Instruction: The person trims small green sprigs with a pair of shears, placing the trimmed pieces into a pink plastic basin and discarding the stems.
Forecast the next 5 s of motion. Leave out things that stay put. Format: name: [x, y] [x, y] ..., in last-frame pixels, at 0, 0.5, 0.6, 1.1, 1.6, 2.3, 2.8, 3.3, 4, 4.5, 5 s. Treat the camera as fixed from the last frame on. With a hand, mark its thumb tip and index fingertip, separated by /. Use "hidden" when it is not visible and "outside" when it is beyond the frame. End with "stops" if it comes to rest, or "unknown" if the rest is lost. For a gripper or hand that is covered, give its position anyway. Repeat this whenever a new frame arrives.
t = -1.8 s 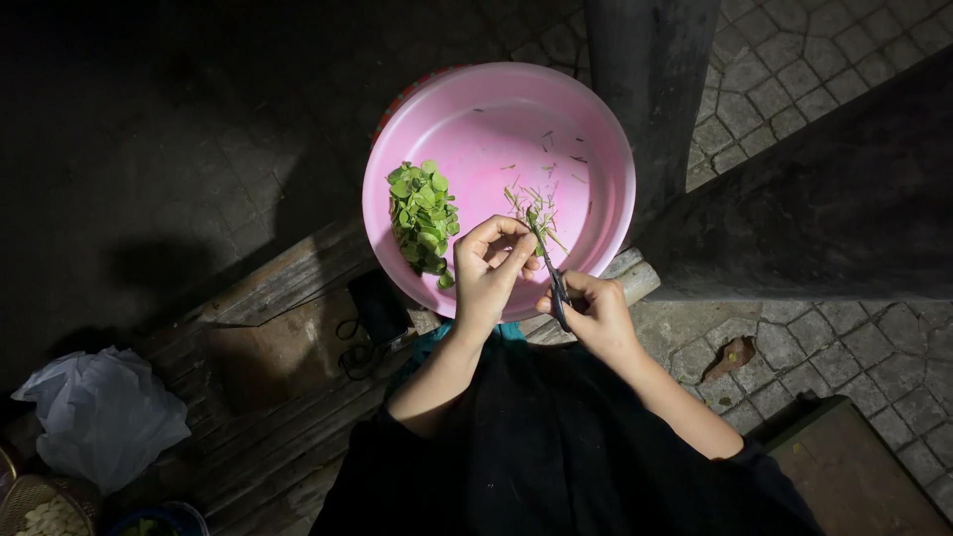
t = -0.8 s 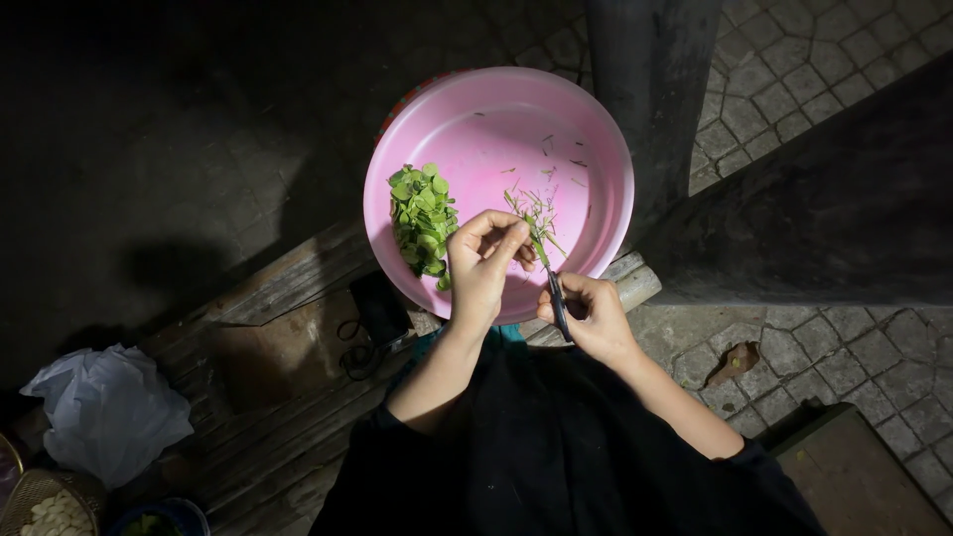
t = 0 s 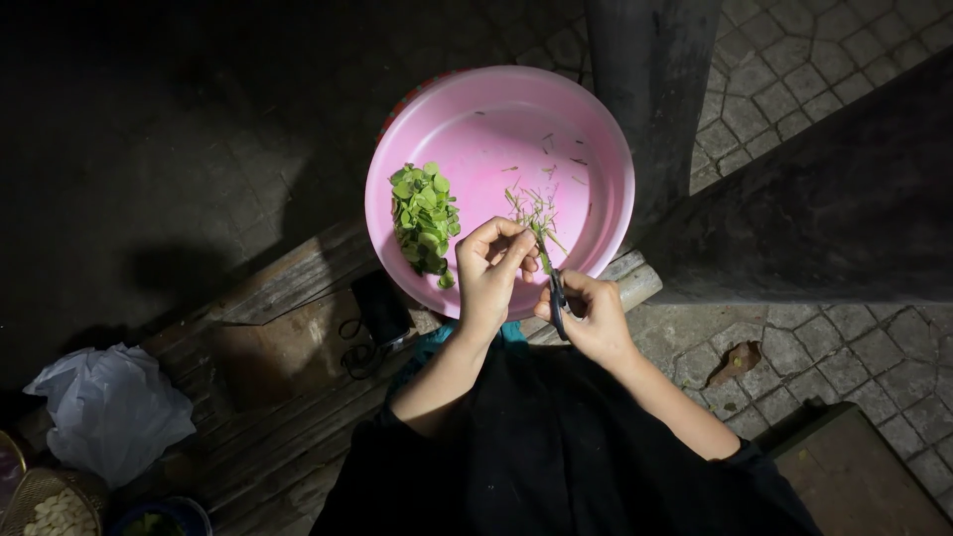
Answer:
black-handled scissors: [552, 278] [550, 274] [551, 273] [563, 261] [662, 248] [529, 204] [544, 206] [544, 206] [503, 232] [529, 258] [535, 254]
small green leaf: hidden hidden hidden hidden hidden hidden [477, 211] [500, 230] [420, 224] [501, 209] [509, 224]
left hand: [530, 233]/[530, 241] [531, 237]/[531, 248] [532, 236]/[530, 250] [526, 235]/[525, 241] [532, 239]/[531, 220] [443, 199]/[442, 192] [472, 213]/[475, 191] [505, 248]/[498, 217] [425, 230]/[419, 212] [503, 226]/[500, 210] [512, 234]/[506, 223]
right hand: [534, 304]/[545, 300] [533, 301]/[558, 299] [534, 300]/[562, 300] [553, 286]/[543, 286] [657, 250]/[652, 241] [521, 214]/[520, 210] [522, 234]/[530, 220] [513, 239]/[526, 216] [506, 245]/[504, 232] [516, 289]/[550, 277] [532, 285]/[556, 267]

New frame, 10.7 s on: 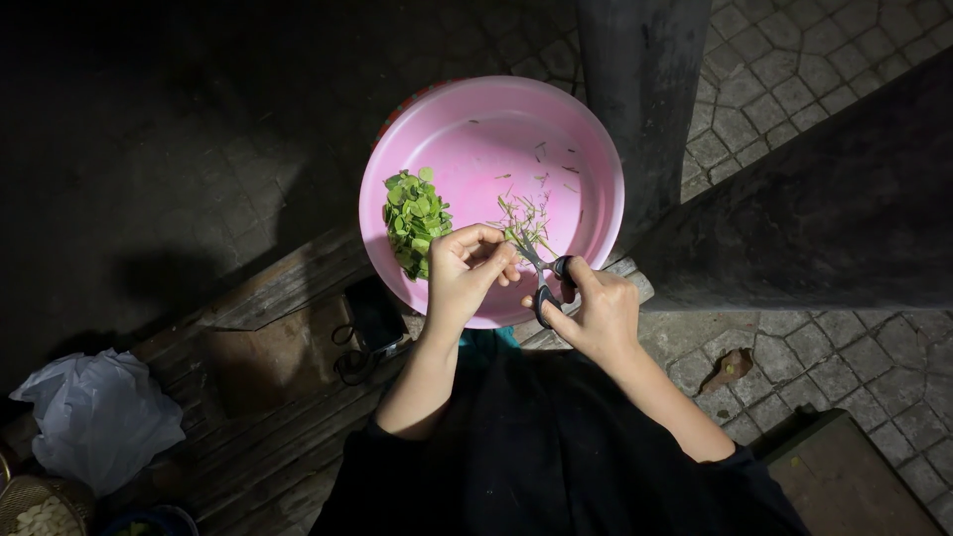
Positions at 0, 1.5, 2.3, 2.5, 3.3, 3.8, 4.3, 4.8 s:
black-handled scissors: [541, 270] [542, 269] [540, 277] [538, 274] [540, 273] [539, 273] [539, 275] [575, 241]
small green leaf: [511, 238] [515, 242] [510, 245] [506, 243] [504, 239] [498, 239] [508, 245] [542, 270]
left hand: [510, 245]/[512, 248] [521, 253]/[519, 253] [510, 248]/[512, 254] [505, 247]/[508, 255] [502, 242]/[506, 250] [499, 242]/[501, 248] [506, 246]/[509, 244] [540, 276]/[536, 275]
right hand: [530, 298]/[568, 289] [544, 295]/[565, 280] [529, 307]/[560, 293] [534, 302]/[562, 288] [536, 301]/[562, 288] [545, 302]/[568, 282] [537, 306]/[564, 290] [551, 270]/[552, 258]

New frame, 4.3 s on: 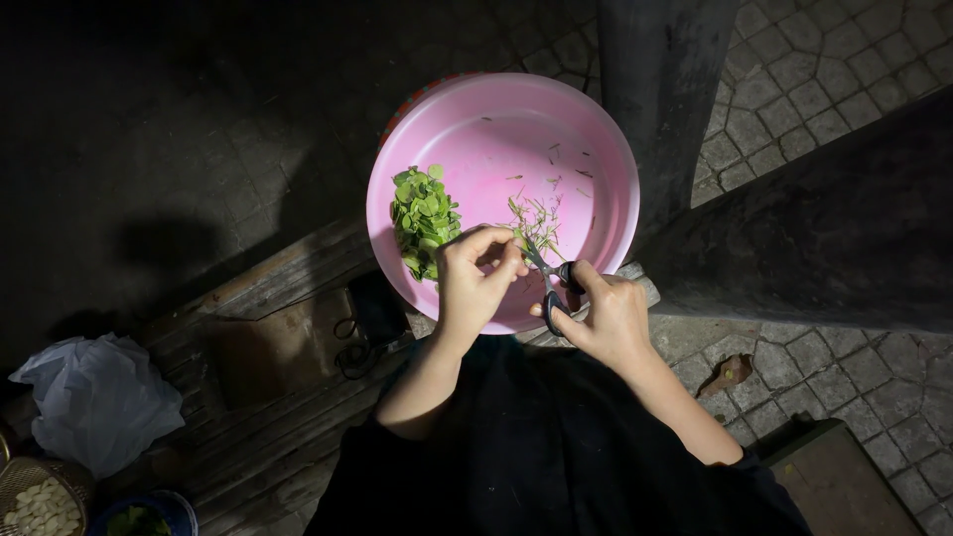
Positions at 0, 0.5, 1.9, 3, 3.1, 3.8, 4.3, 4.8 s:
black-handled scissors: [548, 274] [586, 242] [551, 268] [549, 274] stops
small green leaf: [520, 243] [552, 269] [523, 243] [527, 239] [524, 237] [526, 238] stops
left hand: [517, 244]/[521, 242] [550, 276]/[547, 274] [516, 244]/[514, 243] [522, 239]/[522, 239] [519, 237]/[519, 237] [522, 236]/[522, 237] [522, 237]/[522, 235] [530, 246]/[530, 246]
right hand: [545, 305]/[573, 290] [561, 269]/[562, 258] [538, 287]/[550, 279] [536, 294]/[558, 292] [533, 300]/[562, 299] [537, 294]/[555, 294] [529, 309]/[557, 297] [530, 302]/[560, 299]

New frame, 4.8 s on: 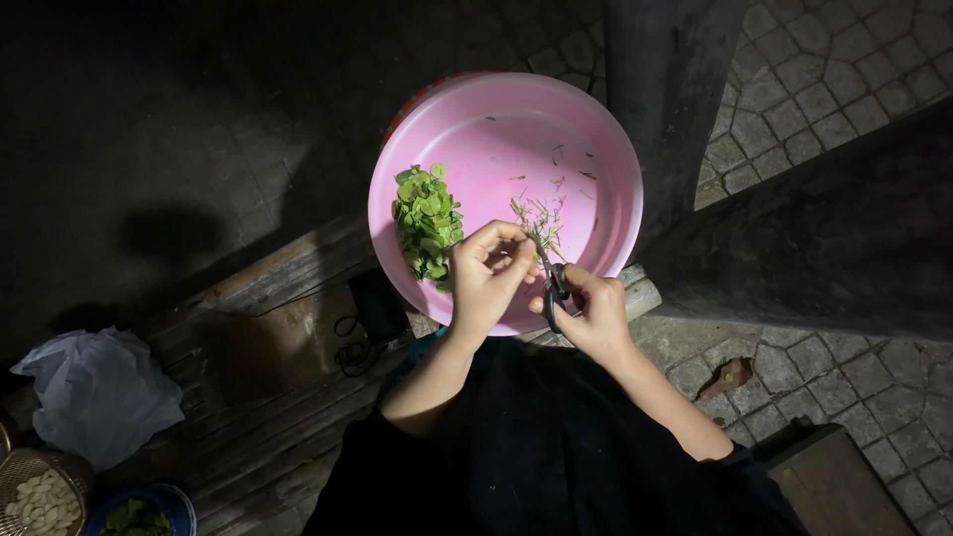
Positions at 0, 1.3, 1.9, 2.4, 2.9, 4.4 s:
left hand: [531, 244]/[531, 244] [531, 244]/[531, 246] [528, 244]/[528, 242] [514, 238]/[514, 234] [518, 240]/[518, 235] [526, 247]/[524, 249]

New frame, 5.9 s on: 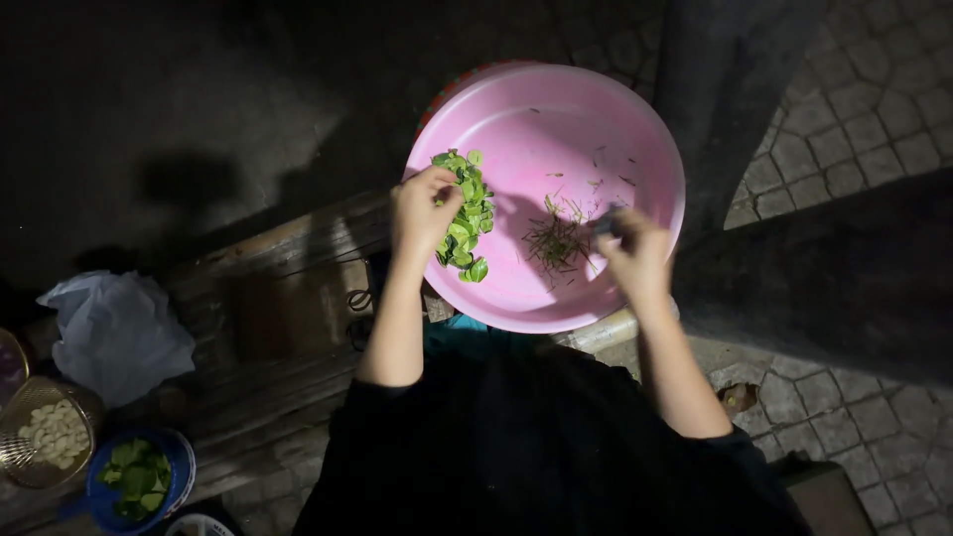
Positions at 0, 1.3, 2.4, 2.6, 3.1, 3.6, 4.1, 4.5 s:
black-handled scissors: [605, 223] [607, 215] [598, 249] [597, 258] [607, 256] [587, 266] stops
small green leaf: hidden [541, 217] [568, 212] [578, 204] [585, 216] [563, 216] stops
left hand: [457, 186]/[454, 176] [536, 208]/[539, 198] [572, 222]/[571, 217] [581, 215]/[579, 213] [592, 226]/[590, 223] [568, 227]/[566, 230] stops
right hand: [602, 230]/[602, 215] [577, 237]/[571, 232] [575, 264]/[589, 258] [577, 284]/[601, 271] [589, 285]/[609, 274] [567, 290]/[585, 284] [572, 284]/[579, 281] [569, 293]/[590, 286]

